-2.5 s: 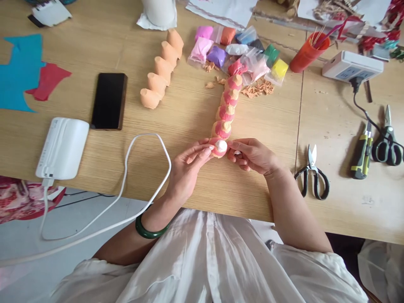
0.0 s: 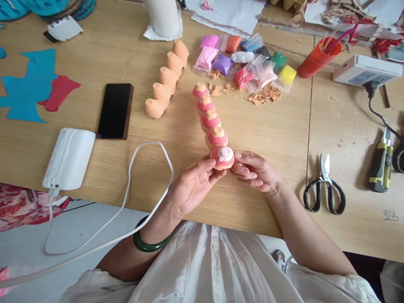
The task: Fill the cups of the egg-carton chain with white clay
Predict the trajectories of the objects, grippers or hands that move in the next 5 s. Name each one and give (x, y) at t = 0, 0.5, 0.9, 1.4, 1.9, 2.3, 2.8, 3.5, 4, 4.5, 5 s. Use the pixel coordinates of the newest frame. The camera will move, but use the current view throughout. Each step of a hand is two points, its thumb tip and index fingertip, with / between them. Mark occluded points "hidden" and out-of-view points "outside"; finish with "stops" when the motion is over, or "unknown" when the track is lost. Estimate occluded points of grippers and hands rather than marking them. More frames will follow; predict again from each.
pink and orange egg-carton chain: (211, 125) (211, 121) (210, 123) (209, 123) (208, 124) (206, 119) (204, 122) (203, 120) (203, 125) (207, 121) (208, 123)
left hand: (216, 159)/(216, 158) (225, 161)/(222, 156) (224, 159)/(221, 157) (222, 159)/(222, 157) (221, 158)/(222, 157) (223, 159)/(219, 162) (214, 157)/(219, 159) (221, 162)/(221, 162) (212, 158)/(219, 161) (224, 163)/(223, 158) (221, 162)/(222, 157)
right hand: (233, 154)/(238, 161) (232, 156)/(236, 164) (229, 157)/(237, 166) (229, 156)/(236, 167) (228, 155)/(232, 166) (228, 159)/(234, 170) (228, 158)/(231, 168) (230, 161)/(235, 168) stops

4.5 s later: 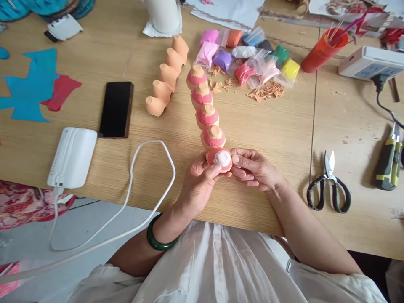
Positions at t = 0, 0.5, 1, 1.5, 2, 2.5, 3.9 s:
pink and orange egg-carton chain: (208, 118) (208, 120) (204, 119) (204, 123) (206, 122) (215, 116) (249, 113)
left hand: (225, 161)/(224, 156) (222, 159)/(223, 155) (216, 158)/(222, 157) (214, 156)/(223, 157) (219, 159)/(222, 156) (227, 169)/(222, 142) (222, 159)/(214, 138)
right hand: (230, 156)/(235, 165) (230, 155)/(237, 165) (231, 158)/(238, 166) (230, 157)/(238, 167) (229, 154)/(232, 166) (235, 149)/(237, 160) (225, 158)/(226, 156)

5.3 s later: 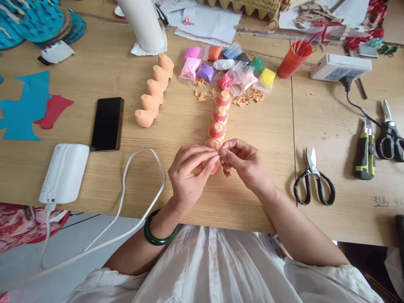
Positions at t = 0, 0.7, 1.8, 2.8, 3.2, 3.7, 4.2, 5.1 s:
pink and orange egg-carton chain: (218, 129) (218, 129) (218, 129) (213, 122) (209, 127) (207, 128) stops
small piece of white clay: (218, 152) (217, 156) (231, 144) hidden hidden hidden hidden hidden
left hand: (217, 156)/(220, 154) (214, 158)/(217, 156) (204, 164)/(206, 163) (196, 162)/(199, 159) (202, 159)/(207, 156) (205, 161)/(209, 157) (198, 157)/(193, 137) (201, 154)/(205, 144)
right hand: (218, 151)/(222, 153) (217, 153)/(218, 154) (224, 143)/(227, 145) (215, 150)/(228, 159) (220, 153)/(233, 162) (217, 155)/(231, 163) (222, 153)/(234, 163) (215, 158)/(219, 162)

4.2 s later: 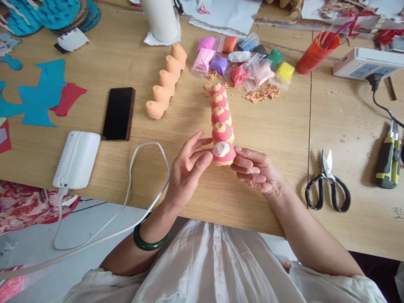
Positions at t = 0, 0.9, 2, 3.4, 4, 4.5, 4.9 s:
pink and orange egg-carton chain: (221, 120) (219, 121) (218, 120) (217, 117) (218, 116) (217, 118) (219, 112)
left hand: (210, 152)/(205, 131) (213, 149)/(216, 139) (217, 158)/(213, 144) (214, 159)/(213, 142) (214, 160)/(211, 144) (212, 159)/(209, 146) (219, 163)/(213, 139)
right hand: (235, 150)/(246, 161) (227, 154)/(231, 159) (220, 158)/(225, 164) (222, 158)/(227, 165) (219, 159)/(225, 166) (215, 161)/(221, 167) (219, 159)/(224, 164)

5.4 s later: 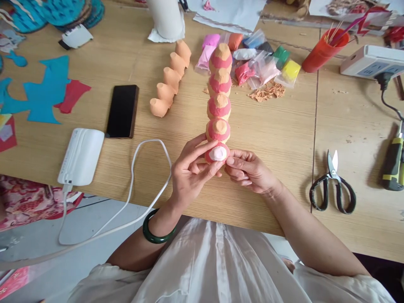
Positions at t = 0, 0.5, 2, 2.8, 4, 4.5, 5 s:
pink and orange egg-carton chain: (219, 107) (219, 108) (222, 109) (228, 102) (215, 120) stops
small piece of white clay: hidden hidden hidden hidden (242, 150) (234, 151) (232, 152)
left hand: (222, 163)/(218, 141) (216, 161)/(216, 143) (219, 165)/(216, 145) (208, 164)/(208, 147) (217, 160)/(214, 144) (234, 156)/(235, 149) (231, 154)/(233, 151)
right hand: (225, 159)/(228, 166) (224, 160)/(227, 166) (222, 162)/(224, 167) (227, 172)/(224, 175) (241, 152)/(242, 141) (233, 146)/(233, 136) (234, 150)/(231, 153)

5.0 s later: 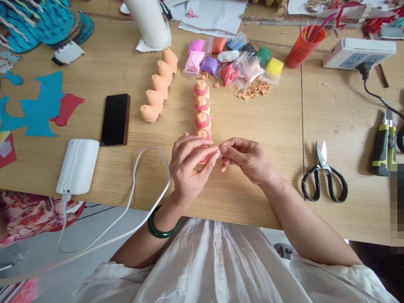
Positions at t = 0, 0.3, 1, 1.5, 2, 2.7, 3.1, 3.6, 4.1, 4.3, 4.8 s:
pink and orange egg-carton chain: (203, 121) (203, 121) (203, 121) (203, 121) (203, 121) (203, 121) (203, 121) (206, 116) (232, 104) (232, 110) (235, 114)
small piece of white clay: (220, 150) (217, 150) (217, 154) (211, 158) (206, 163) (211, 156) (214, 149) (219, 146) (228, 139) (224, 146) (222, 149)
left hand: (219, 152)/(220, 148) (217, 153)/(219, 152) (216, 157)/(219, 154) (211, 155)/(214, 154) (207, 163)/(207, 164) (192, 163)/(181, 149) (200, 148)/(184, 137) (221, 152)/(211, 145) (222, 139)/(229, 138) (225, 141)/(227, 144) (225, 143)/(221, 149)
right hand: (218, 147)/(219, 151) (216, 148)/(219, 153) (215, 152)/(218, 159) (219, 144)/(222, 150) (206, 167)/(206, 161) (207, 150)/(215, 156) (211, 147)/(216, 152) (220, 141)/(222, 149) (231, 134)/(232, 141) (228, 140)/(229, 143) (227, 148)/(226, 149)

